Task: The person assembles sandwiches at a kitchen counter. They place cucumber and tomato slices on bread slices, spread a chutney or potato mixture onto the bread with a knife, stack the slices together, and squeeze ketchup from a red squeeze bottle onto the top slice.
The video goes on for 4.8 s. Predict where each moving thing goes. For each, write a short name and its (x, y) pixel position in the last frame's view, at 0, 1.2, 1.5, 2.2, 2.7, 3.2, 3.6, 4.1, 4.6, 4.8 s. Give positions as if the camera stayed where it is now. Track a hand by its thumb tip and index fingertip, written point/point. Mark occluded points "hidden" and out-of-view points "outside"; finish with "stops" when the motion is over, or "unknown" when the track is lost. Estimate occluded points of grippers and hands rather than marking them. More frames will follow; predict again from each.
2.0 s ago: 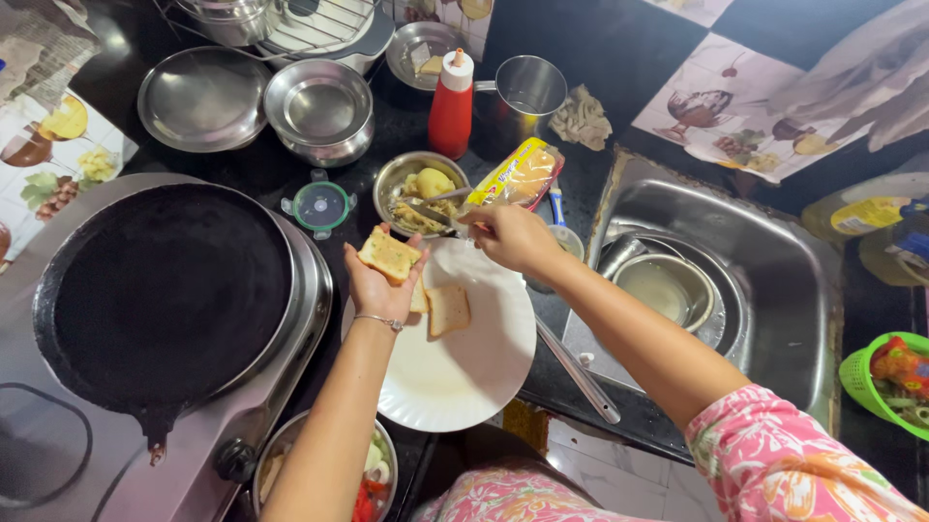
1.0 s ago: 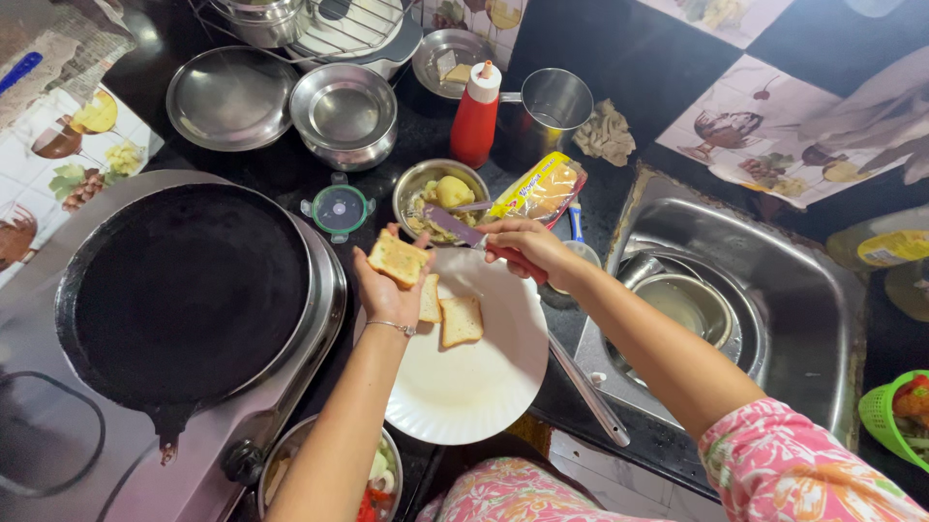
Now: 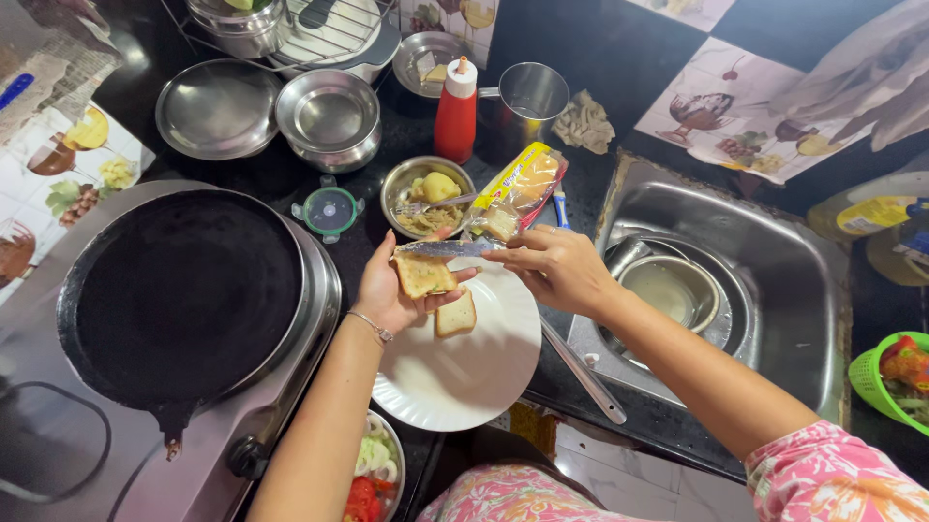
bread slice with potato spread: (424, 274) (431, 278) (425, 268) (401, 262) (390, 257) (390, 256) (377, 247) (400, 243) (396, 247) (391, 250)
red-handled knife: (479, 249) (478, 252) (477, 271) (491, 237) (445, 219) (448, 235) (487, 249) (468, 262) (472, 275) (487, 274)
left hand: (389, 227)/(452, 228) (407, 230)/(460, 237) (390, 226)/(453, 229) (375, 237)/(405, 224) (361, 237)/(386, 218) (360, 238)/(387, 224) (343, 233)/(372, 208) (363, 227)/(392, 201) (359, 233)/(384, 209) (356, 235)/(380, 208)
right hand: (514, 266)/(487, 254) (506, 273)/(484, 259) (512, 290)/(486, 275) (517, 254)/(498, 233) (460, 223)/(463, 226) (460, 233)/(449, 230) (512, 253)/(496, 243) (507, 290)/(482, 269) (507, 303)/(481, 285) (519, 298)/(498, 279)

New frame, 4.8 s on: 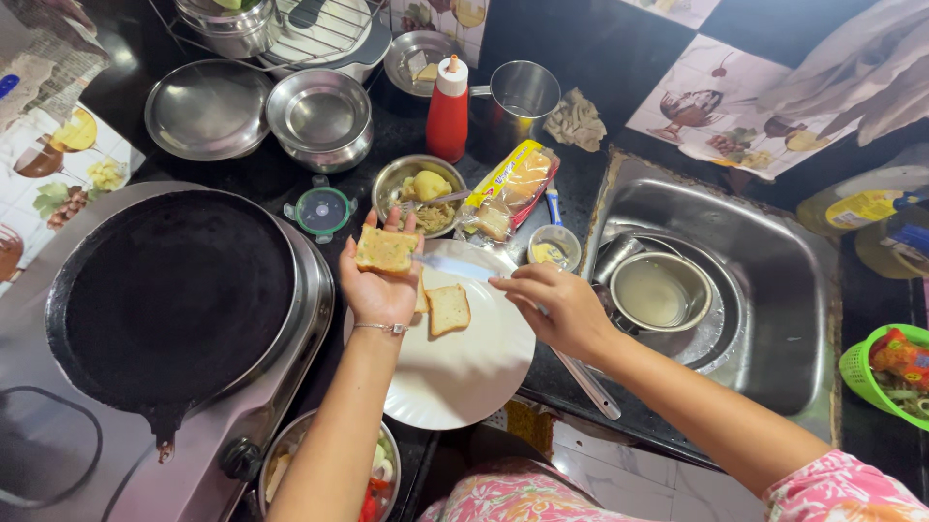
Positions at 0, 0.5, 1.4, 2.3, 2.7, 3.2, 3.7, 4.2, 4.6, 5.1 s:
bread slice with potato spread: (386, 252) (400, 251) (382, 260) (387, 263) (383, 261) (379, 247) (400, 252) (423, 279) (424, 276) (433, 282)
red-handled knife: (482, 276) (456, 291) (489, 290) (456, 225) (458, 233) (471, 253) (452, 260) (478, 251) (476, 262) (482, 251)
left hand: (351, 238)/(374, 211) (363, 238)/(388, 211) (348, 246)/(372, 218) (352, 248)/(371, 222) (350, 248)/(369, 221) (336, 233)/(365, 202) (358, 233)/(392, 205) (375, 227)/(453, 232) (382, 227)/(450, 226) (397, 228)/(460, 232)
right hand: (515, 300)/(493, 280) (497, 305)/(467, 284) (517, 296)/(501, 288) (473, 223)/(463, 218) (474, 227)/(471, 231) (494, 255)/(477, 248) (484, 283)/(466, 265) (520, 268)/(494, 255) (514, 277)/(489, 265) (519, 267)/(495, 255)

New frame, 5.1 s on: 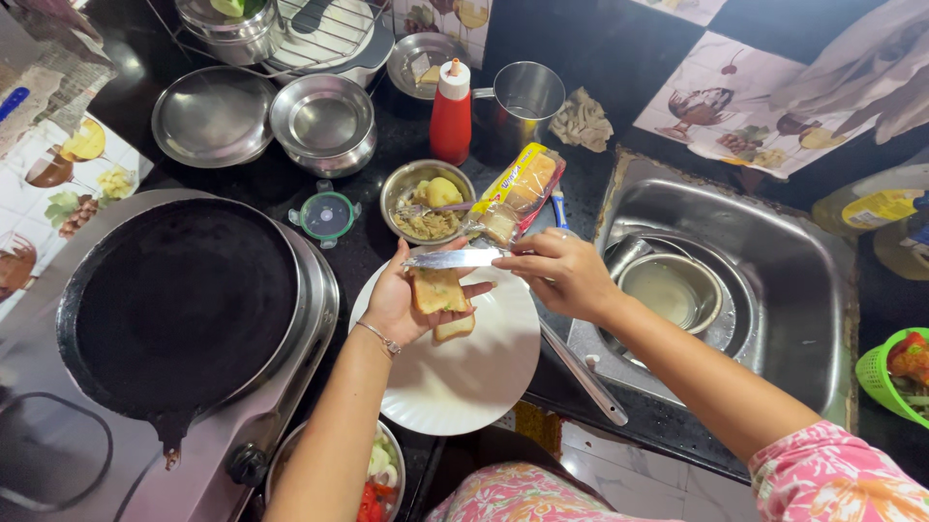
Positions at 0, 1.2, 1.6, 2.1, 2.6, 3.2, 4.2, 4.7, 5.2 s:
bread slice with potato spread: (437, 287) (429, 285) (425, 283) (426, 284) (423, 284) (428, 283) (426, 312) (432, 318) (432, 317)
red-handled knife: (485, 257) (484, 268) (479, 291) (483, 299) (487, 307) (493, 314) (503, 306) (491, 324) (499, 321)
left hand: (400, 234)/(463, 237) (397, 236)/(452, 233) (392, 239)/(447, 235) (395, 240)/(448, 239) (390, 241)/(446, 240) (390, 241)/(446, 236) (390, 263)/(450, 263) (398, 267)/(457, 267) (402, 267)/(458, 271)
right hand: (522, 272)/(498, 261) (523, 289)/(500, 273) (518, 307)/(497, 296) (525, 311)/(504, 302) (526, 319)/(501, 311) (538, 325)/(508, 318) (543, 319)/(515, 300) (532, 338)/(503, 315) (526, 335)/(509, 316)

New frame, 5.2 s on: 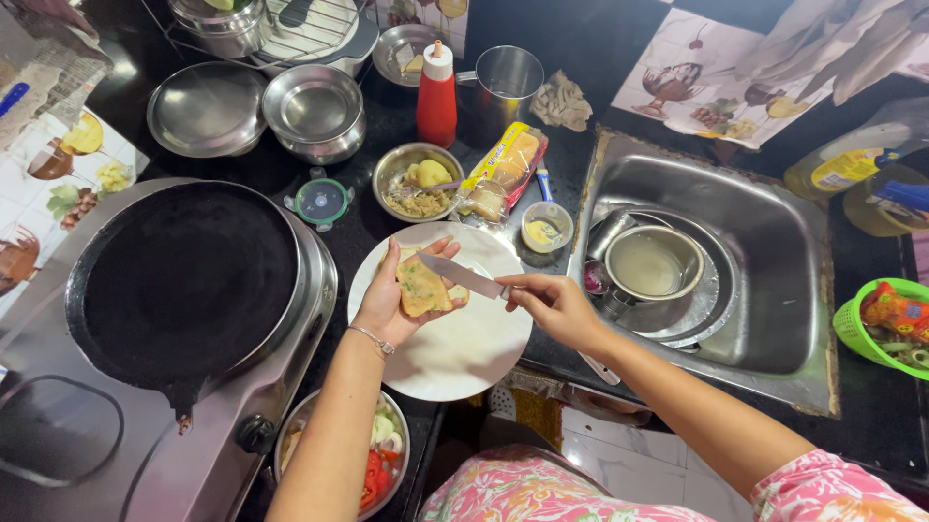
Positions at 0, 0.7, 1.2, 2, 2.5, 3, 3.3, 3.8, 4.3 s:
bread slice with potato spread: (422, 286) (425, 279) (421, 276) (412, 270) (404, 268) (396, 270) (395, 269) (408, 266) (413, 270)
red-handled knife: (488, 287) (480, 257) (478, 274) (460, 307) (448, 301) (460, 306) (465, 309) (445, 301) (445, 289)
left hand: (391, 237)/(446, 240) (385, 236)/(445, 240) (376, 235)/(437, 231) (360, 238)/(416, 220) (337, 251)/(391, 220) (347, 247)/(378, 225) (355, 243)/(382, 222) (362, 243)/(390, 222) (365, 246)/(398, 222)
right hand: (515, 299)/(498, 283) (516, 284)/(498, 264) (512, 300)/(490, 281) (487, 320)/(468, 305) (493, 323)/(469, 304) (500, 325)/(475, 303) (508, 326)/(473, 299) (470, 311)/(452, 296) (481, 326)/(452, 301)

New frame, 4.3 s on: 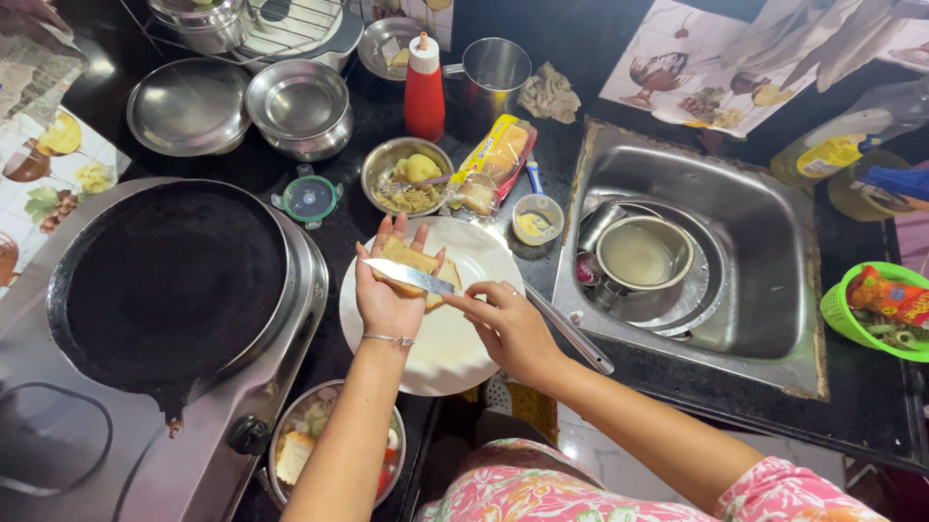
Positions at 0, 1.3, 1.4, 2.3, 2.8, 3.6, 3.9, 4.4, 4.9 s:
bread slice with potato spread: (406, 267) (411, 316) stops
white bread slice: (447, 277) (428, 308) (419, 316) (428, 283) (407, 203) (361, 110) (389, 129) (494, 173) (563, 221)
red-handled knife: (438, 286) (458, 259) (451, 269) (487, 279) (497, 304) stops
red ketchup squeeze bottle: (424, 93) (424, 93) (424, 93) (424, 93) (424, 93) (430, 88) (530, 74) (619, 189) (633, 214)
left hand: (357, 244)/(390, 219) (382, 272)/(428, 273) (392, 280)/(441, 278) (377, 253)/(420, 247) (353, 198)/(393, 188) (325, 151)/(365, 139) (350, 162)/(390, 153) (441, 187)/(484, 184) (510, 217)/(549, 221)
right hand: (476, 322)/(447, 298) (453, 325)/(448, 278) (442, 335)/(436, 284) (493, 295)/(506, 278) (491, 176)/(492, 160) (414, 103)/(441, 78) (509, 96)/(535, 60) (618, 214)/(632, 166) (626, 235)/(617, 201)

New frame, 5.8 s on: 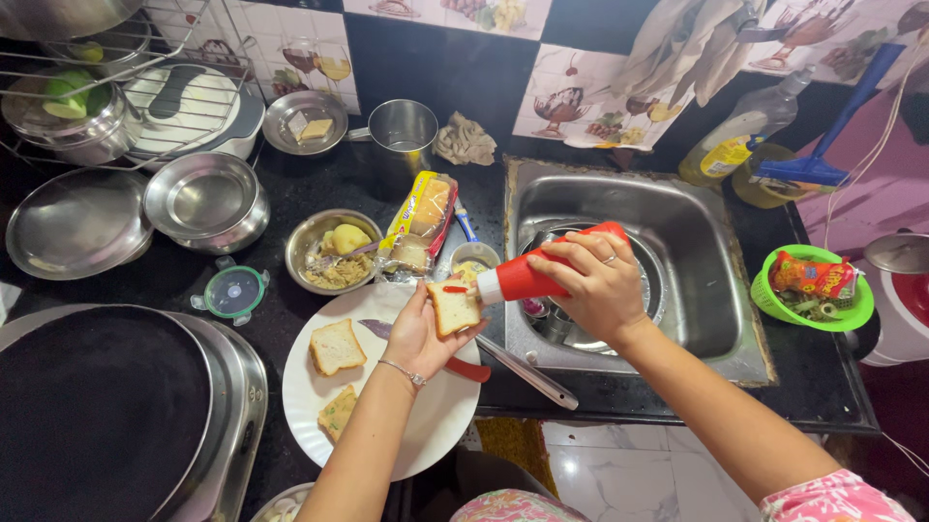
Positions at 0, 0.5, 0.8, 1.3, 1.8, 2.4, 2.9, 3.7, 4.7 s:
white bread slice: (454, 306) (444, 309) (437, 305) (429, 301) (427, 303) (410, 291) (383, 290) (360, 325) (377, 338)
red-handled knife: (457, 365) (457, 365) (457, 365) (457, 365) (457, 365) (457, 365) (457, 365) (429, 335) (428, 328)
red ketchup squeeze bottle: (552, 265) (532, 273) (530, 278) (524, 277) (502, 276) (525, 232) (496, 177) (486, 180) (486, 180)
left hand: (419, 280)/(463, 275) (411, 283)/(454, 275) (402, 283)/(443, 273) (390, 282)/(431, 268) (393, 281)/(430, 268) (370, 274)/(408, 258) (344, 276)/(379, 255) (322, 308)/(359, 288) (320, 320)/(388, 306)
right hand: (549, 284)/(532, 259) (535, 297)/(514, 272) (532, 299)/(515, 273) (533, 300)/(512, 274) (514, 290)/(488, 269) (535, 260)/(532, 217) (482, 198)/(512, 163) (451, 364)/(432, 338) (467, 339)/(430, 330)

